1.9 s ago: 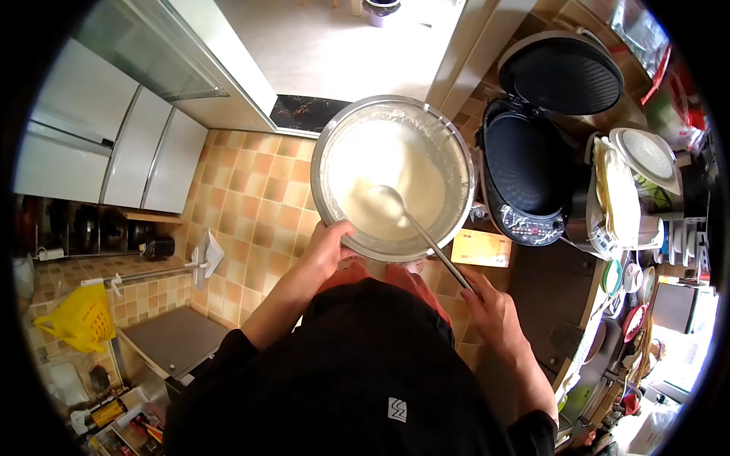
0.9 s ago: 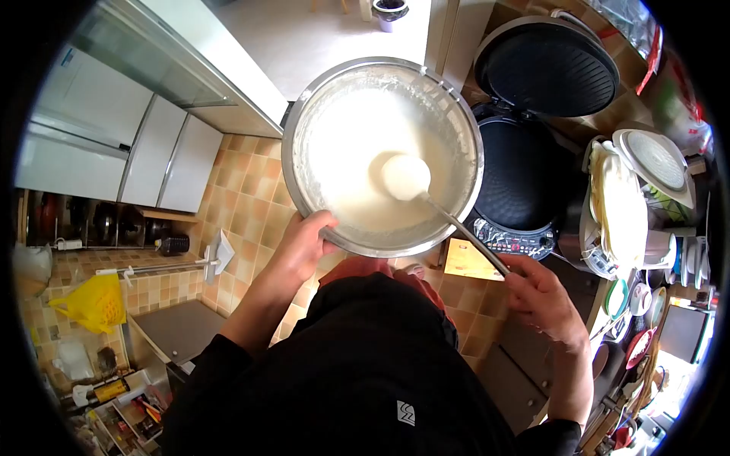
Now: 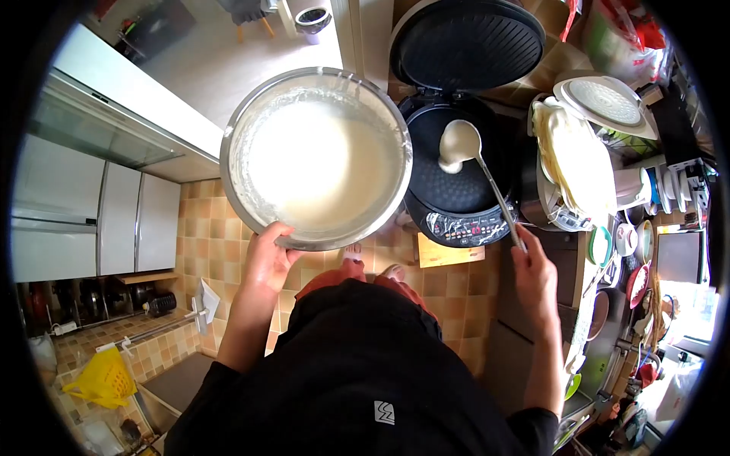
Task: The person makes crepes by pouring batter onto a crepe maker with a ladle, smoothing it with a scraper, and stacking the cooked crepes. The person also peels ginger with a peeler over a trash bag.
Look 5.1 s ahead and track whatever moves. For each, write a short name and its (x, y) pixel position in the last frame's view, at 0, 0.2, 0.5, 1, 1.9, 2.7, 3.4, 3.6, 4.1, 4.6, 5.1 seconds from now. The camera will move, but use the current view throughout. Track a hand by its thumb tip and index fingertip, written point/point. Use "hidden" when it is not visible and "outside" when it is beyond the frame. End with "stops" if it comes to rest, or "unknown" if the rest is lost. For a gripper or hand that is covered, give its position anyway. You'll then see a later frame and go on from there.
steel bowl of batter: (316, 158) (309, 162) (304, 167) (306, 176) (352, 235) (447, 261) (444, 253) (444, 254) (432, 270) stops
long metal ladle: (486, 173) (487, 172) (479, 184) (490, 190) (367, 253) (484, 265) stops
white plastic scraper: hidden hidden hidden hidden hidden (603, 246) (603, 246) (606, 246) (627, 270) (562, 229) (475, 156)
left hand: (286, 226)/(292, 216) (277, 229)/(283, 218) (272, 231)/(279, 222) (275, 231)/(281, 222) (315, 258)/(321, 258) (422, 279)/(423, 280) (420, 257)/(413, 258) (419, 260)/(412, 262) (411, 270)/(404, 271) (340, 256)/(333, 247) (252, 247)/(250, 240)
right hand: (519, 252)/(522, 229) (512, 260)/(514, 235) (499, 268)/(501, 244) (492, 267)/(501, 247) (382, 278)/(376, 281) (592, 284)/(589, 282) (602, 252)/(605, 257) (613, 249)/(614, 257) (627, 287)/(622, 279) (575, 252)/(581, 244) (489, 161)/(494, 159)

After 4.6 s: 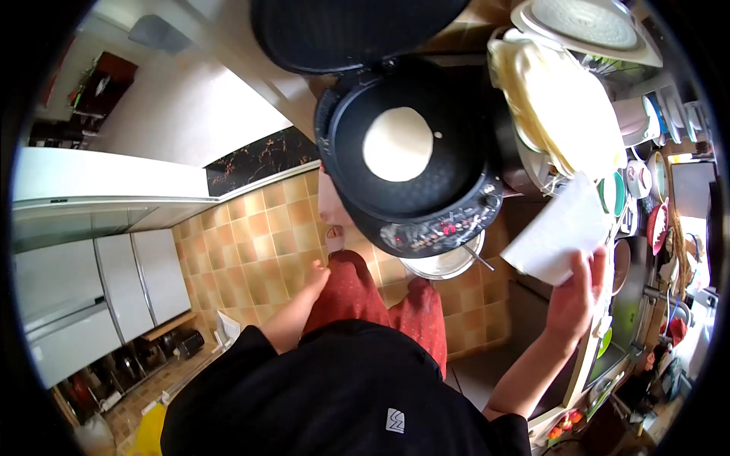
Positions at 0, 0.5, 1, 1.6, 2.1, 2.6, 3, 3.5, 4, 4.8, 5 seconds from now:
white plastic scraper: (558, 231) (415, 151) (422, 132) (357, 119) (377, 127) (325, 75) (376, 115) (350, 115) (322, 75) (365, 141) (360, 152)
left hand: (326, 269)/(318, 260) (241, 283)/(238, 276) (235, 280)/(234, 274) (212, 216)/(213, 212) (220, 209)/(222, 205) (225, 213)/(226, 209) (229, 211)/(229, 206) (230, 229)/(230, 225) (227, 216)/(227, 213) (227, 234)/(225, 228) (225, 237)/(222, 233)
right hand: (580, 256)/(587, 241) (438, 149)/(445, 144) (437, 144)/(443, 139) (342, 122)/(352, 113) (411, 120)/(420, 118) (346, 89)/(353, 79) (400, 131)/(404, 123) (349, 133)/(358, 125) (349, 87)/(355, 80) (392, 134)/(396, 129) (377, 145)/(379, 140)

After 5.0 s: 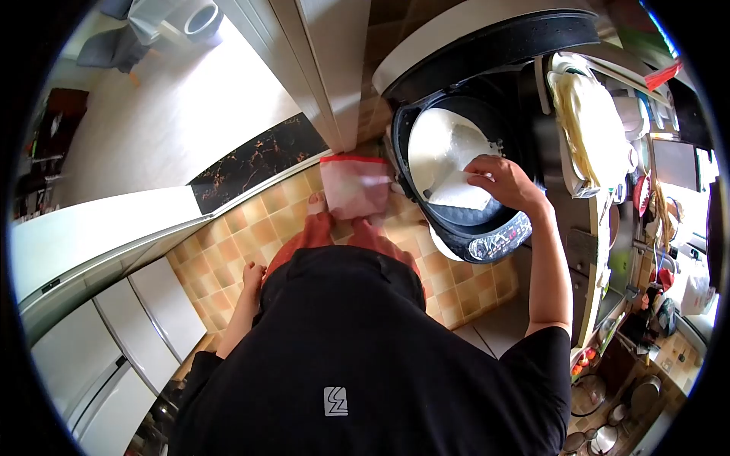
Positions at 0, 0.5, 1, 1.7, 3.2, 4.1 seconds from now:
white plastic scraper: (461, 187) (445, 151) (452, 134) (476, 130) (503, 211) (466, 186)
left hand: (262, 266)/(253, 261) (261, 274)/(253, 267) (260, 268)/(252, 262) (254, 263)/(255, 258) (240, 210)/(239, 208) (248, 234)/(250, 228)
right hand: (474, 179)/(471, 173) (456, 145)/(453, 137) (468, 126)/(468, 117) (492, 128)/(495, 128) (513, 220)/(514, 233) (483, 182)/(488, 177)

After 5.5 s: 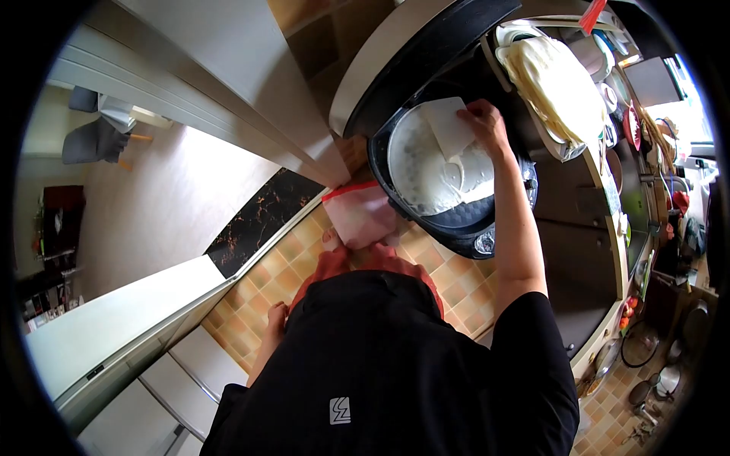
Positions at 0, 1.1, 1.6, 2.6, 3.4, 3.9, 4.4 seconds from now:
white plastic scraper: (448, 125) (488, 194) (493, 206) (459, 166) (468, 134) (470, 187) (423, 182)
left hand: (286, 307)/(288, 306) (262, 272)/(263, 274) (264, 269)/(263, 267) (284, 297)/(285, 290) (287, 294)/(285, 287) (247, 269)/(249, 262) (236, 247)/(240, 238)
right hand: (460, 113)/(466, 109) (506, 201)/(500, 212) (509, 210)/(510, 221) (476, 177)/(468, 167) (488, 149)/(479, 140) (476, 209)/(473, 201) (421, 199)/(423, 199)

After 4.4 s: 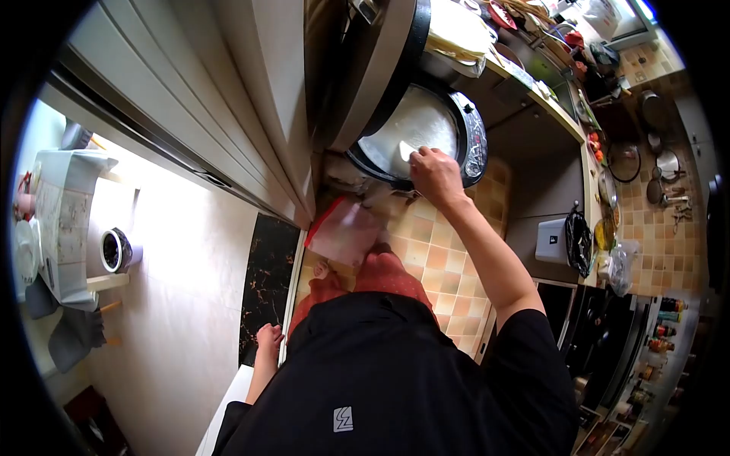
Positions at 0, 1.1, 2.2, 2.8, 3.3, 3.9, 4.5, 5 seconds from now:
white plastic scraper: (408, 152) (402, 121) (430, 147) (431, 170) (468, 129) (430, 148) (469, 121) (442, 107)
left hand: (274, 330)/(270, 322) (302, 335)/(301, 330) (397, 337)/(391, 337) (468, 353)/(463, 352) (487, 310)/(478, 314) (488, 306)/(478, 310) (482, 305)/(473, 308) (473, 306)/(464, 308)
right hand: (416, 164)/(416, 164) (423, 125)/(420, 120) (449, 143)/(443, 144) (441, 163)/(438, 165) (481, 119)/(478, 126) (437, 131)/(434, 137) (481, 109)/(477, 116) (448, 95)/(442, 93)

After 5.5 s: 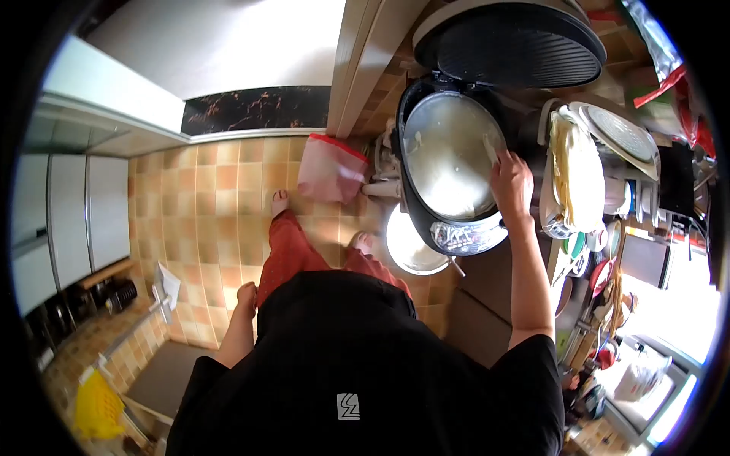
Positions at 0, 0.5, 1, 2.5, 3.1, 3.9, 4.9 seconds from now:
white plastic scraper: (492, 149) (419, 138) (456, 129) (445, 128) (486, 153) (428, 148) (456, 173)
left hand: (254, 285)/(259, 283) (192, 229)/(195, 225) (201, 220)/(204, 217) (215, 249)/(216, 244) (215, 233)/(217, 228) (211, 228)/(213, 223) (211, 222)/(214, 218)
right hand: (501, 165)/(500, 154) (416, 153)/(425, 143) (466, 133)/(474, 126) (454, 114)/(454, 105) (502, 154)/(502, 151) (436, 160)/(429, 143) (459, 197)/(454, 183)

